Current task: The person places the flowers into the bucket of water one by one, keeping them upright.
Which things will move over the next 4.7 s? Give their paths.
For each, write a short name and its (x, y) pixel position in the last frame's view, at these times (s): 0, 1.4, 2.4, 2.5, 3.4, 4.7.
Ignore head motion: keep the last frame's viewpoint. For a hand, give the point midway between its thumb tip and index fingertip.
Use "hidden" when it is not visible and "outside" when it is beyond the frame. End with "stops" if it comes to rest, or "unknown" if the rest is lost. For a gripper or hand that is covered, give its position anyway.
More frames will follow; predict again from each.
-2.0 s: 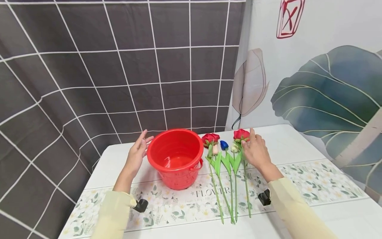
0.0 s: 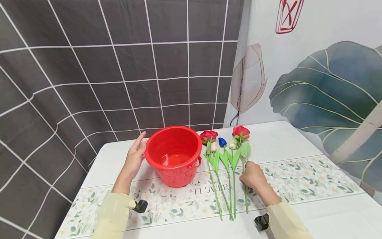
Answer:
red rose: (244, 167) (241, 139) (224, 112) (222, 110) (202, 99) (179, 118)
right hand: (248, 176) (242, 147) (221, 123) (219, 121) (198, 116) (181, 133)

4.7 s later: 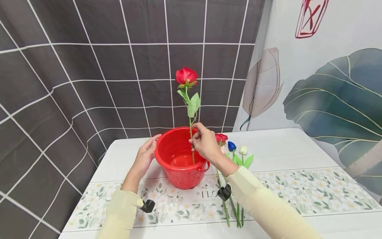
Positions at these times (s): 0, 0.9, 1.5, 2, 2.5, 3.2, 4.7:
red rose: (190, 119) (185, 134) stops
white tulip: (243, 174) (243, 174) (243, 174) (243, 174) (243, 174) (250, 180) (253, 181)
right hand: (192, 134) (205, 134) (234, 139) (247, 156) (248, 181) (250, 188) (254, 185)

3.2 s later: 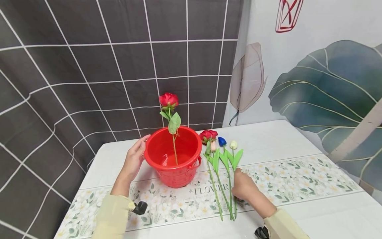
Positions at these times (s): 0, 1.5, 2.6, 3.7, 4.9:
white tulip: (234, 173) (237, 173) (232, 146) (212, 117) (193, 114)
right hand: (240, 181) (244, 178) (235, 154) (211, 125) (193, 129)

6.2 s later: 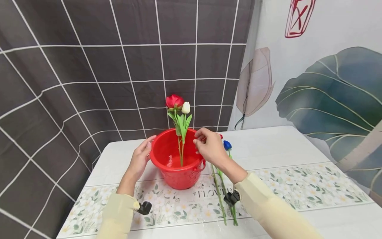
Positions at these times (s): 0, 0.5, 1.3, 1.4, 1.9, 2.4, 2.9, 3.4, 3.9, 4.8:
blue tulip: (233, 185) (233, 185) (233, 185) (233, 185) (233, 185) (233, 185) (234, 174) (235, 174) (236, 175) (239, 169)
right hand: (197, 140) (211, 139) (231, 160) (232, 163) (235, 179) (237, 184) (238, 186) (238, 187) (242, 183) (244, 175)

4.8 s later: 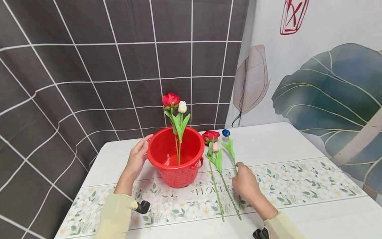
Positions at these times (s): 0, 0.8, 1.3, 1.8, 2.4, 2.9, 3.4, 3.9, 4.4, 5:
blue tulip: (235, 166) (234, 146) (231, 141) (224, 131) (217, 120) (211, 115) (207, 110) (198, 115) (192, 120) (186, 131)
right hand: (241, 172) (238, 156) (233, 149) (225, 139) (216, 129) (209, 126) (205, 123) (198, 128) (194, 132) (190, 139)

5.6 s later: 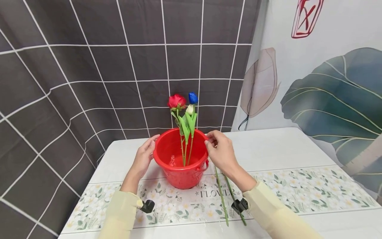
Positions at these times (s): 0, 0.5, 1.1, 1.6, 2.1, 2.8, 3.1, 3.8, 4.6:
right hand: (208, 140) (221, 148) (227, 161) (229, 170) (229, 178) (231, 183) (232, 184) (234, 181) (227, 176)

